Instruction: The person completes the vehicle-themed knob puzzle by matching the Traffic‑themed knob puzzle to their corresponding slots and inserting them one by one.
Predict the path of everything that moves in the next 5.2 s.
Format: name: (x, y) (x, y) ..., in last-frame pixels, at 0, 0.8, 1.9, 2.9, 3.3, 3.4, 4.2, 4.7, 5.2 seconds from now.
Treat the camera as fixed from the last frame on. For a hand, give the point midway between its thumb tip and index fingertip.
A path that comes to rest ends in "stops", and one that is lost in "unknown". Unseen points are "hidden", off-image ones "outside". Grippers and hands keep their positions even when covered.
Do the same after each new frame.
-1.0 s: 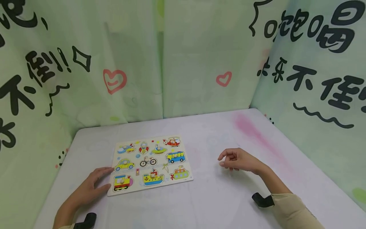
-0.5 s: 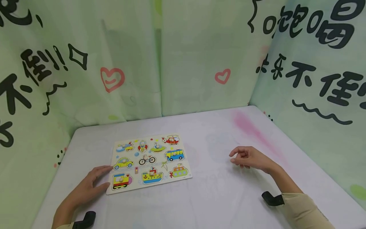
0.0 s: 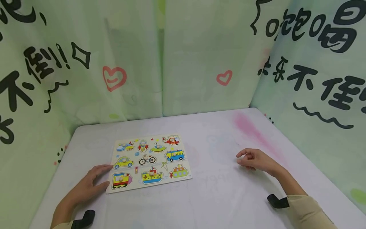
colorful submarine puzzle piece: hidden (243, 161) (245, 162) (241, 159) (239, 158) (238, 158) (219, 158) (206, 159) (190, 161)
right hand: (242, 160) (246, 159) (248, 158) (245, 157) (244, 155) (242, 155) (224, 156) (211, 157) (195, 159)

